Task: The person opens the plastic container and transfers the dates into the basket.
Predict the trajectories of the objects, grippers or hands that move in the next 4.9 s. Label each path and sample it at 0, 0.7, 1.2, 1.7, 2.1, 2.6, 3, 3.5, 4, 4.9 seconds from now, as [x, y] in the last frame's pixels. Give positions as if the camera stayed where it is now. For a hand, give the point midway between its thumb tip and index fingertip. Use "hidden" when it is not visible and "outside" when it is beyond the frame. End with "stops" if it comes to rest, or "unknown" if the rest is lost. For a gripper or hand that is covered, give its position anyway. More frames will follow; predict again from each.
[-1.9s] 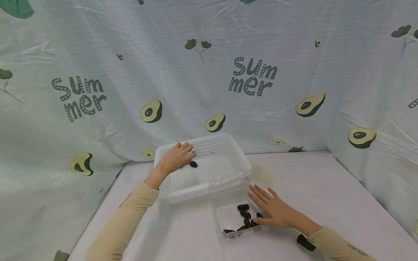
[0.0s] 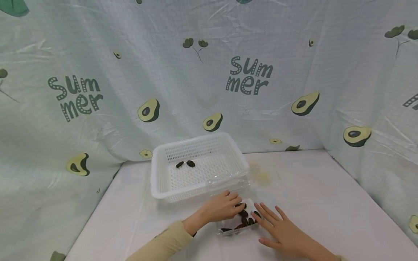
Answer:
dark brown date: [241, 206] hidden hidden hidden hidden [239, 214] [238, 214] [236, 213] [230, 211] [217, 198]
left hand: [237, 209] [239, 210] [240, 205] [238, 209] [238, 207] [235, 211] [233, 211] [231, 210] [224, 210] [208, 196]
right hand: [253, 225] [251, 204] stops

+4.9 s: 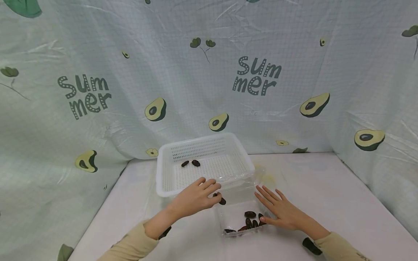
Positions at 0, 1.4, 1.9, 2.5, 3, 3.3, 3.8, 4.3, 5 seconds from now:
dark brown date: [221, 199] [192, 154] [192, 151] [192, 149] [202, 173] stops
left hand: [213, 198] [187, 154] [187, 150] [187, 148] [187, 147] [189, 147] [199, 154] [208, 171] [230, 207]

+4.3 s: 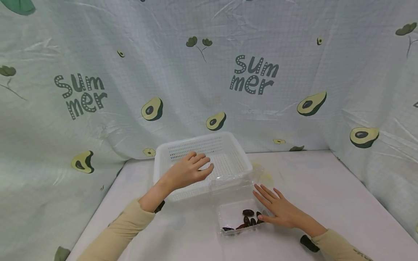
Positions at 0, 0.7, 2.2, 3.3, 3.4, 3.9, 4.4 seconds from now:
dark brown date: [248, 212] [248, 212] [248, 212] hidden hidden [239, 210] [230, 212]
left hand: [207, 170] [228, 205] [241, 214] [239, 212] [238, 212] [235, 211] [224, 214]

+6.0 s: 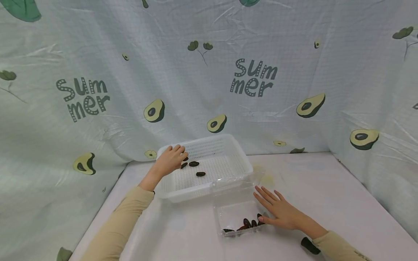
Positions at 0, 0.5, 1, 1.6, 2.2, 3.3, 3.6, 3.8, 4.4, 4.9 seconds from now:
dark brown date: [185, 158] [186, 153] [187, 153] [177, 173] stops
left hand: [180, 159] [181, 154] [182, 154] [182, 154] [188, 158] [210, 189] [221, 202] [229, 210] [244, 218] [246, 220]

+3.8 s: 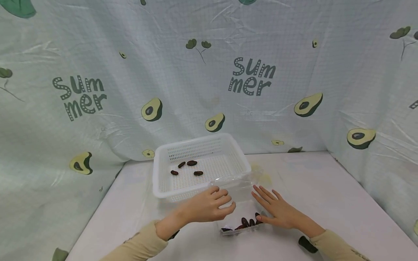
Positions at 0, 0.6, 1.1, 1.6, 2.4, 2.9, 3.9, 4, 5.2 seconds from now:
dark brown date: [244, 222] [244, 222] hidden hidden hidden [241, 220] [229, 214] [227, 215] [188, 178]
left hand: [228, 209] [242, 217] [244, 219] [243, 219] [240, 219] [235, 215] [219, 212] [218, 212] [181, 177]

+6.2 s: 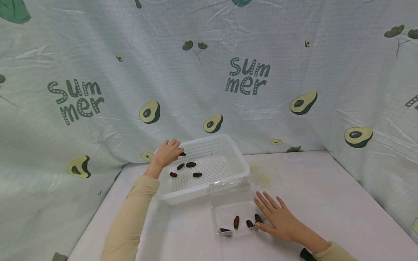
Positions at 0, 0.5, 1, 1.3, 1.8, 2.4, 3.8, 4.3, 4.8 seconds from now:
dark brown date: [182, 154] [181, 152] [176, 187] stops
left hand: [176, 153] [176, 152] [176, 152] [177, 154] [181, 159] [190, 164] [229, 214] [238, 218] [237, 219]

